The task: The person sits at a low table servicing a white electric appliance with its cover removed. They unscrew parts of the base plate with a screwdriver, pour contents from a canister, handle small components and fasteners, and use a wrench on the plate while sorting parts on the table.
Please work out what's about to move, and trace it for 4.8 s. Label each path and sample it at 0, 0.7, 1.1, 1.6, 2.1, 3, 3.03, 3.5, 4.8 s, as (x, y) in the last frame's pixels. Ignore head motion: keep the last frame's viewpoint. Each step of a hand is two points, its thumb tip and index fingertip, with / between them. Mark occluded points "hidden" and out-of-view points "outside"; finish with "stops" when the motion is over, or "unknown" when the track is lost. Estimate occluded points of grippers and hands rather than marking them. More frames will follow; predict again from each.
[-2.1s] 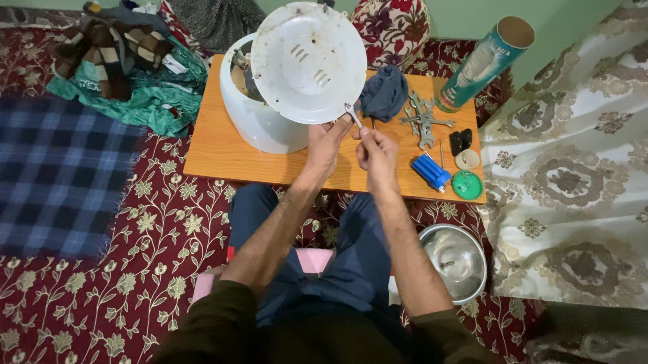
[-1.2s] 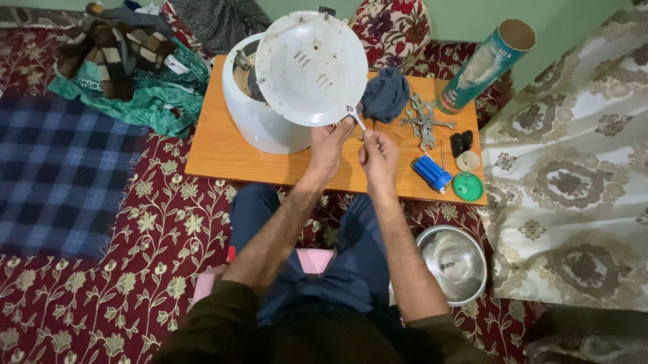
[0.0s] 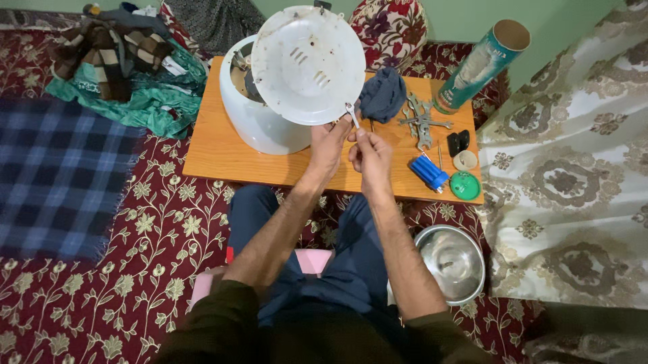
white round base plate: (308, 66) (330, 68) (312, 72) (313, 68) (337, 88) (350, 154) (350, 153) (350, 158) (357, 147)
small silver wrench: (354, 118) (370, 115) (359, 119) (357, 120) (395, 108) (384, 169) (384, 167) (393, 160) (401, 160)
black rubber foot: hidden (357, 124) hidden hidden hidden (353, 190) (352, 189) (354, 191) (357, 183)
left hand: (348, 117)/(345, 99) (350, 126)/(348, 105) (351, 118)/(349, 103) (347, 121)/(346, 103) (354, 138)/(353, 117) (348, 187)/(354, 174) (348, 187)/(354, 175) (348, 190)/(353, 181) (362, 178)/(367, 169)
right hand: (362, 130)/(350, 140) (382, 112)/(383, 122) (368, 130)/(359, 141) (365, 126)/(359, 138) (406, 113)/(401, 124) (385, 162)/(385, 168) (388, 161)/(387, 168) (392, 162)/(396, 164) (361, 174)/(365, 173)

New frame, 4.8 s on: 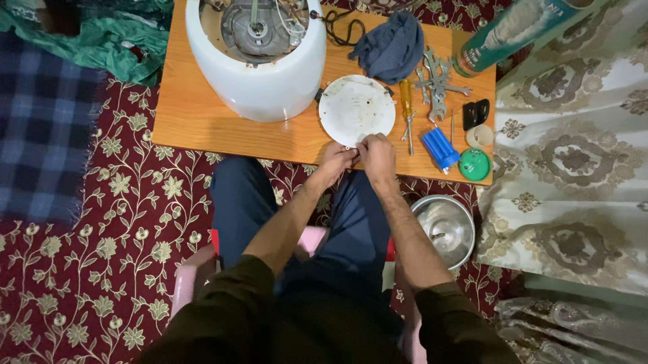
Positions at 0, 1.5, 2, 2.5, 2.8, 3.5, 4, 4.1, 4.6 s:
right hand: (359, 142)/(364, 142) (361, 144)/(367, 140) (359, 145)/(366, 143) (359, 144)/(364, 139) (367, 139)/(369, 138) (376, 127)/(372, 134) (354, 136)/(360, 133) stops

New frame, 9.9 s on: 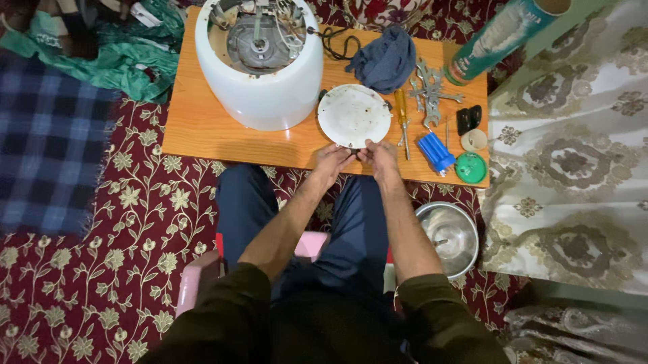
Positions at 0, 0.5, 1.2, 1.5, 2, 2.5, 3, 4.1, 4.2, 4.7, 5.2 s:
black rubber foot: (354, 152) (356, 150) (355, 149) (347, 151) (343, 149) (348, 146) (347, 142) (342, 133) (333, 132) (323, 143) (332, 143)
left hand: (355, 142)/(356, 134) (355, 143)/(356, 136) (355, 141)/(357, 137) (349, 146)/(352, 139) (347, 144)/(350, 138) (352, 147)/(362, 134) (338, 143)/(353, 128) (344, 134)/(346, 116) (341, 133)/(338, 119) (333, 139)/(328, 126) (341, 140)/(337, 128)
right hand: (363, 129)/(362, 133) (367, 125)/(362, 131) (366, 125)/(361, 126) (369, 121)/(363, 122) (364, 134)/(358, 130) (361, 116)/(340, 118) (358, 124)/(347, 117) (354, 125)/(340, 121) (353, 136)/(345, 125) (393, 130)/(400, 131) (369, 155)/(370, 150)

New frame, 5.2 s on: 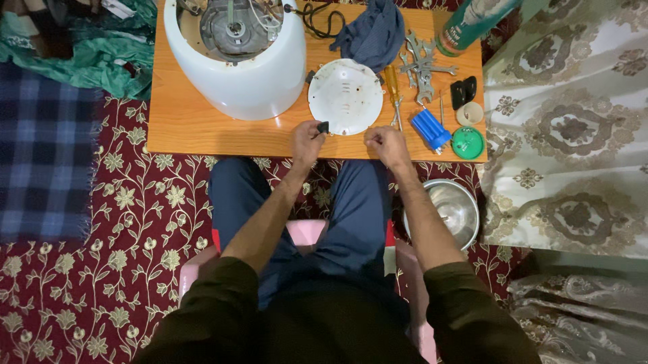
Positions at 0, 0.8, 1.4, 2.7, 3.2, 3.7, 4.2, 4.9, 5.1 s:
black rubber foot: (323, 127) (354, 129) (366, 138) (369, 130) (378, 134) (454, 120) (441, 116) (476, 111) (482, 103)
left hand: (332, 124)/(327, 111) (362, 128)/(361, 114) (373, 137)/(373, 126) (374, 126)/(375, 114) (370, 121)/(371, 125) (393, 128)/(391, 127) (424, 124)/(430, 108) (405, 113)/(398, 116) (397, 128)/(388, 128)
right hand: (361, 138)/(363, 132) (429, 123)/(430, 119) (466, 135)/(470, 132) (363, 124)/(362, 116) (378, 123)/(376, 120) (456, 116)/(453, 112) (442, 110)/(438, 108) (481, 88)/(480, 86) (487, 92)/(490, 92)

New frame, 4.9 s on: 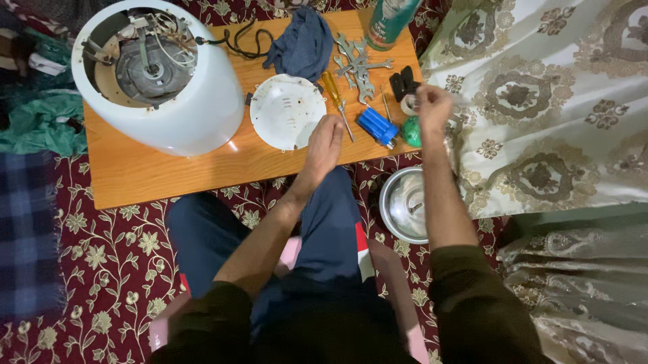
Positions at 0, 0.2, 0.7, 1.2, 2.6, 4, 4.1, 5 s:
white round base plate: (289, 111) (289, 111) (289, 111) (289, 111) (276, 118) (283, 110) (284, 103) (272, 70)
small silver wrench: (342, 115) (342, 115) (342, 115) (342, 115) (342, 115) (335, 123) (329, 127) (310, 121)
black rubber foot: (417, 99) (423, 89) (404, 102) (390, 90) stops
left hand: (348, 116)/(342, 119) (345, 132)/(336, 133) (334, 138)/(333, 135) (323, 141)/(323, 139) (301, 122)/(314, 131) (307, 133)/(305, 119) (310, 132)/(307, 119) (299, 119)/(298, 106)
right hand: (417, 75)/(416, 74) (426, 77)/(429, 77) (401, 93)/(404, 90) (389, 80)/(387, 78) (302, 134)/(298, 143) (336, 129)/(331, 127) (332, 133)/(328, 133) (317, 129)/(312, 131)

